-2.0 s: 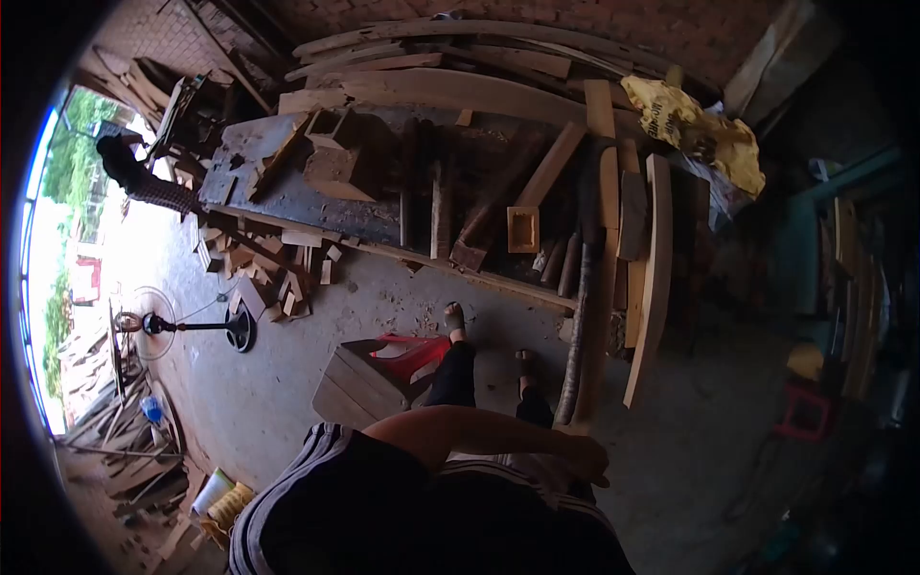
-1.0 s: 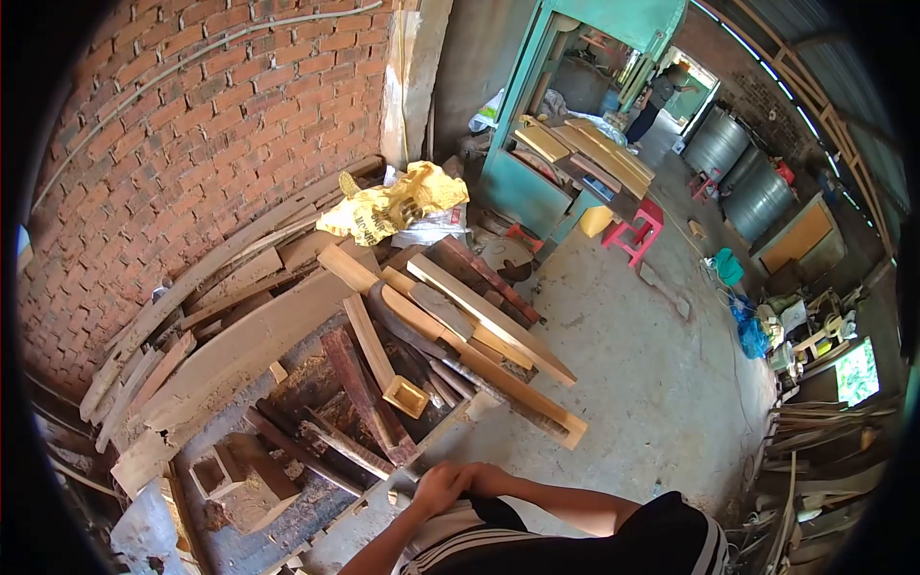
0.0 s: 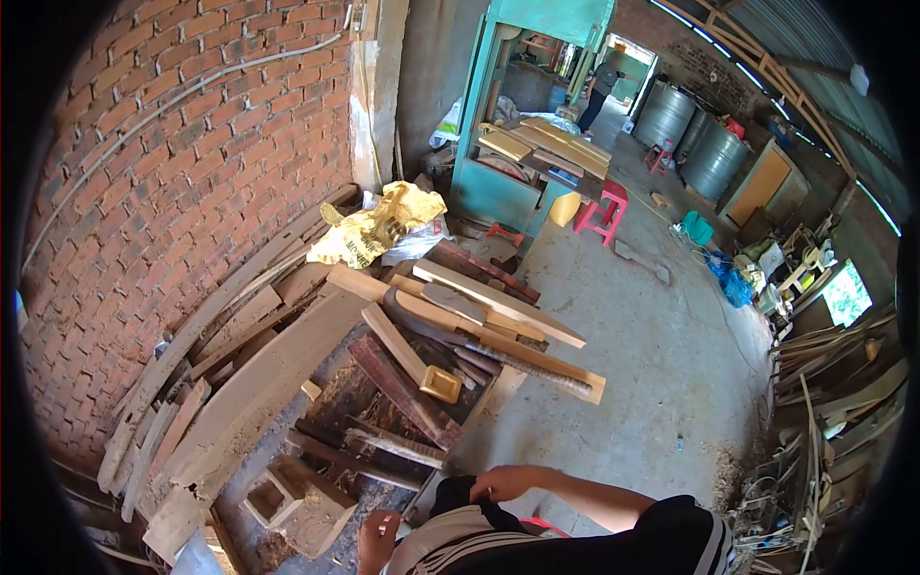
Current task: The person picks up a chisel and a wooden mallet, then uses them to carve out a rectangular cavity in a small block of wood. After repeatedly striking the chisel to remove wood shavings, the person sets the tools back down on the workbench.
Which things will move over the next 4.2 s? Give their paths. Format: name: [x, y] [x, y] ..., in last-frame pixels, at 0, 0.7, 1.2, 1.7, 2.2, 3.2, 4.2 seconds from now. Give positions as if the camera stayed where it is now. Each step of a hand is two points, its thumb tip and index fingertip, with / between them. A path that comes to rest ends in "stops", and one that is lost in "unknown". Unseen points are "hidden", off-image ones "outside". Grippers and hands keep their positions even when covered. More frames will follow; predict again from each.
yellow wooden club mallet with bark edge: [397, 444] [397, 444] [397, 444] [397, 444] [397, 444] [397, 444] [375, 449]
long dark brown wooden stick: [352, 461] [343, 460] [340, 457] [337, 455] [335, 458] [365, 407] [353, 409]
left hand: [394, 517]/[392, 513] [357, 558]/[360, 554] [331, 562]/[335, 560] [322, 551]/[326, 550] [326, 562]/[327, 556] [377, 462]/[360, 454] [376, 463]/[363, 455]
right hand: [489, 500]/[470, 501] [408, 501]/[392, 487] [396, 484]/[382, 464] [386, 486]/[379, 466] [367, 492]/[375, 492] [416, 446]/[409, 425] [397, 459]/[369, 446]

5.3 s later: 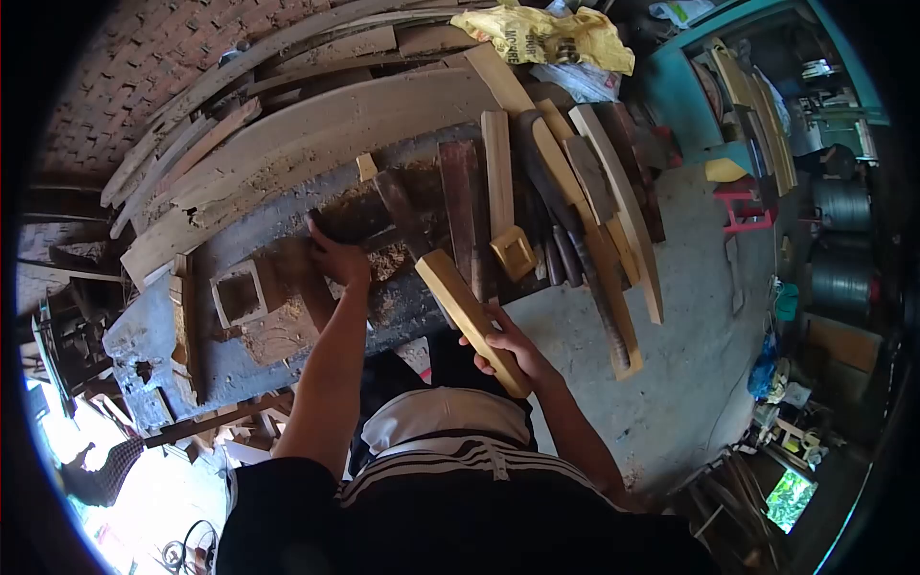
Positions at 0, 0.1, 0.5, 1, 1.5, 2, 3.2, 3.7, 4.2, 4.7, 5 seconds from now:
chisel with dark round wooden handle: [329, 241] [332, 243] [171, 345] [134, 331] [232, 366] [185, 321] [155, 303] [245, 352] [147, 294] [163, 302] [186, 295]
yellow wooden club mallet with bark edge: [469, 318] [467, 324] [456, 317] [339, 355] [265, 465] [282, 370] [288, 350] [269, 429] [313, 383] [314, 354] [259, 364]
left hand: [349, 243]/[311, 226] [348, 239]/[310, 226] [163, 299]/[183, 300] [134, 301]/[149, 304] [239, 377]/[222, 362] [183, 325]/[176, 311] [161, 326]/[171, 324] [252, 375]/[241, 351] [150, 310]/[161, 296] [167, 312]/[152, 279] [194, 320]/[184, 276]
right hand: [490, 337]/[476, 307] [489, 344]/[476, 314] [456, 348]/[427, 330] [311, 409]/[308, 383] [230, 473]/[217, 454] [235, 437]/[254, 395] [240, 423]/[265, 377] [221, 467]/[229, 430] [253, 442]/[279, 402] [257, 427]/[286, 384] [216, 438]/[229, 396]

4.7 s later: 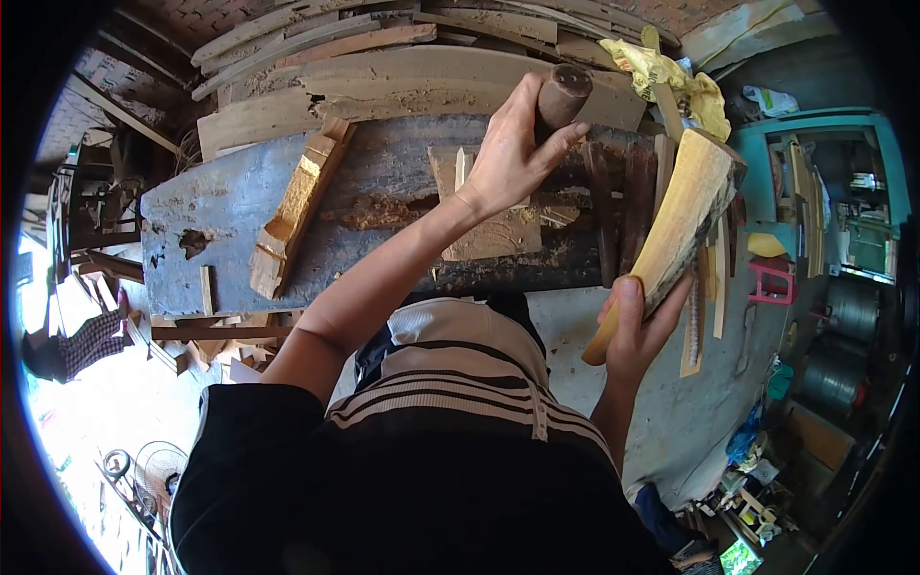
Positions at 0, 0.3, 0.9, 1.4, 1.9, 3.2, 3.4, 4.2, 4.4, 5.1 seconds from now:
chisel with dark round wooden handle: [546, 118] [562, 132] [582, 159] [526, 112] [543, 112] [513, 109] [489, 102] [521, 134] [512, 111] [555, 141]
yellow wooden club mallet with bark edge: [676, 237] [715, 218] [670, 199] [667, 216] [682, 154] [676, 114] [561, 83] [565, 92] [574, 79] [711, 138]
left hand: [589, 131]/[554, 90] [609, 158]/[590, 118] [613, 178]/[614, 145] [566, 115]/[530, 85] [587, 113]/[550, 82] [557, 105]/[530, 90] [533, 96]/[508, 80] [568, 126]/[547, 99] [554, 119]/[541, 101] [591, 141]/[572, 122]
right hand: [628, 281]/[670, 249] [671, 262]/[705, 228] [642, 251]/[691, 205] [634, 254]/[676, 222] [650, 214]/[693, 161] [617, 162]/[659, 91] [580, 155]/[616, 77] [601, 168]/[648, 88] [584, 156]/[628, 69] [668, 179]/[704, 120]

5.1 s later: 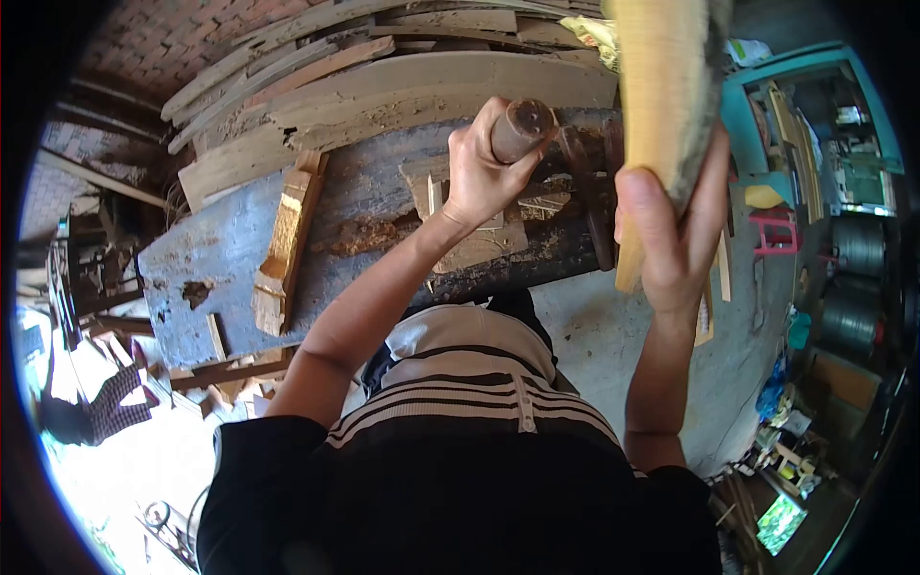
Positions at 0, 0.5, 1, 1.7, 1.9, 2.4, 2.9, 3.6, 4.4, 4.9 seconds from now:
chisel with dark round wooden handle: [510, 144] [489, 117] [494, 138] [518, 157] [462, 112] [555, 189] [564, 196] [554, 177] [534, 137] [550, 195]
yellow wooden club mallet with bark edge: [664, 115] [599, 136] [644, 172] [621, 174] [654, 186] [739, 193] [642, 198] [685, 221] [656, 202] [720, 210]
left hand: [548, 136]/[524, 121] [540, 123]/[515, 106] [551, 125]/[521, 122] [562, 146]/[539, 128] [522, 95]/[491, 90] [589, 194]/[579, 168] [605, 207]/[601, 180] [607, 189]/[581, 167] [573, 153]/[560, 139] [582, 211]/[577, 180]
right hand: [619, 172]/[655, 94] [605, 200]/[636, 122] [627, 230]/[653, 176] [606, 241]/[647, 170] [626, 245]/[655, 191] [623, 259]/[675, 186] [619, 273]/[666, 199] [654, 285]/[687, 227] [614, 263]/[667, 210] [631, 266]/[694, 199]

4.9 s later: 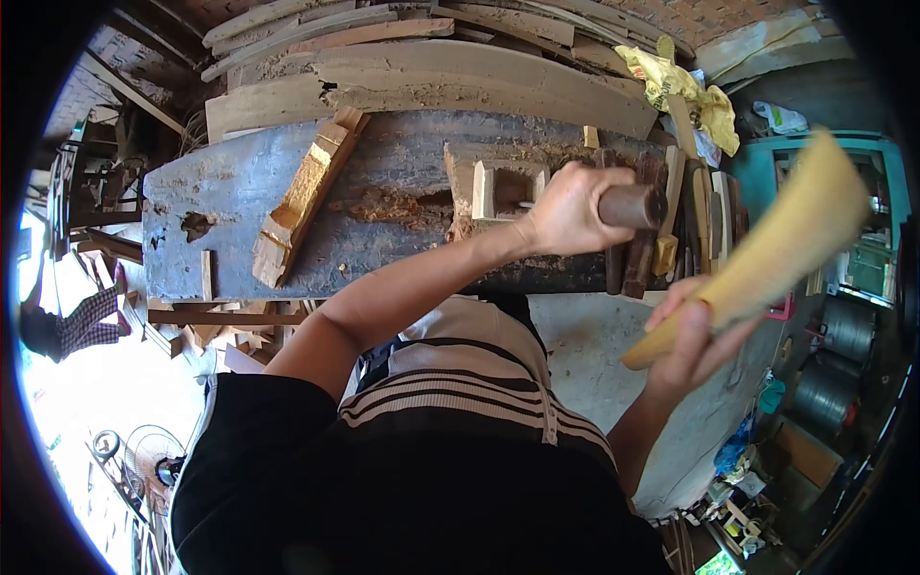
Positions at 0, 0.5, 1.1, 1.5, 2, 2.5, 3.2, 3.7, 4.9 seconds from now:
chisel with dark round wooden handle: [604, 207] [602, 206] [590, 231] [584, 231] [583, 183] [589, 222] [595, 173] [613, 219] [606, 175]
yellow wooden club mallet with bark edge: [762, 256] [701, 241] [723, 231] [671, 239] [742, 256] [670, 221] [711, 231] [693, 220] [684, 187]
left hand: [630, 229]/[631, 200] [631, 227]/[633, 200] [616, 251]/[611, 227] [610, 247]/[606, 225] [616, 203]/[615, 175] [622, 236]/[620, 213] [623, 194]/[602, 143] [630, 245]/[647, 203] [636, 190]/[630, 147]
right hand: [679, 287]/[739, 242] [647, 293]/[700, 252] [651, 286]/[718, 238] [631, 299]/[689, 249] [684, 306]/[722, 261] [629, 285]/[693, 230] [675, 283]/[713, 245] [672, 274]/[722, 228] [663, 238]/[712, 184]

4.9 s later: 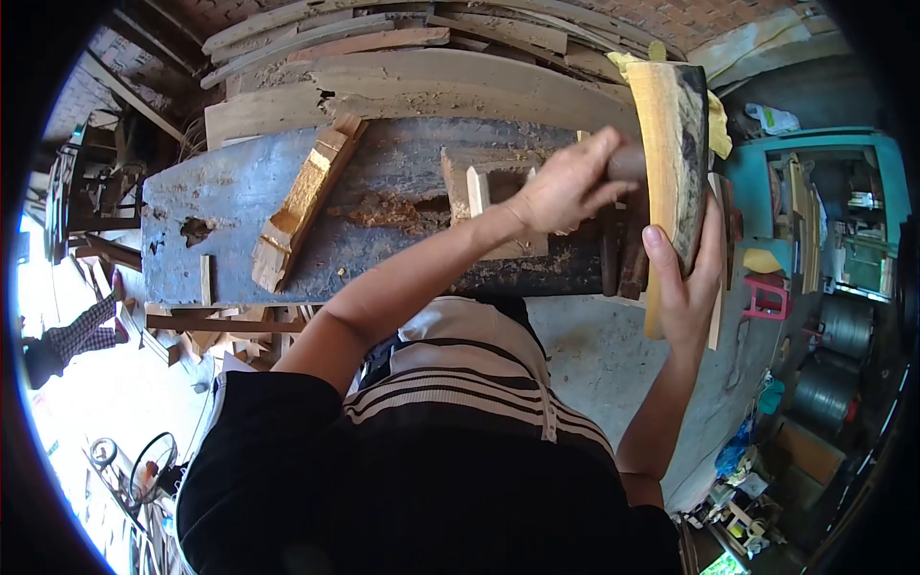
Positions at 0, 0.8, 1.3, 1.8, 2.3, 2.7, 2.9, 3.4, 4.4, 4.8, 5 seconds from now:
chisel with dark round wooden handle: [598, 172] [608, 178] [551, 100] [556, 130] [559, 156] [526, 120] [522, 104] [553, 134] [554, 142] [540, 168] [548, 142]
yellow wooden club mallet with bark edge: [673, 180] [682, 182] [697, 203] [663, 207] [625, 133] [611, 127] [636, 149] [626, 120] [672, 160] [615, 134] [626, 137]
left hand: [628, 186]/[621, 145] [639, 199]/[637, 152] [596, 114]/[563, 77] [608, 143]/[558, 90] [600, 156]/[559, 84] [570, 120]/[561, 102] [567, 97]/[545, 98] [596, 155]/[583, 119] [601, 156]/[567, 126] [584, 177]/[577, 141] [593, 151]/[575, 110]
right hand: [654, 228]/[700, 176] [684, 226]/[734, 188] [671, 237]/[702, 205] [639, 246]/[674, 212] [623, 185]/[671, 116] [587, 176]/[625, 106] [618, 193]/[655, 138] [622, 181]/[663, 119] [649, 197]/[686, 127] [613, 189]/[661, 117] [613, 197]/[663, 127]

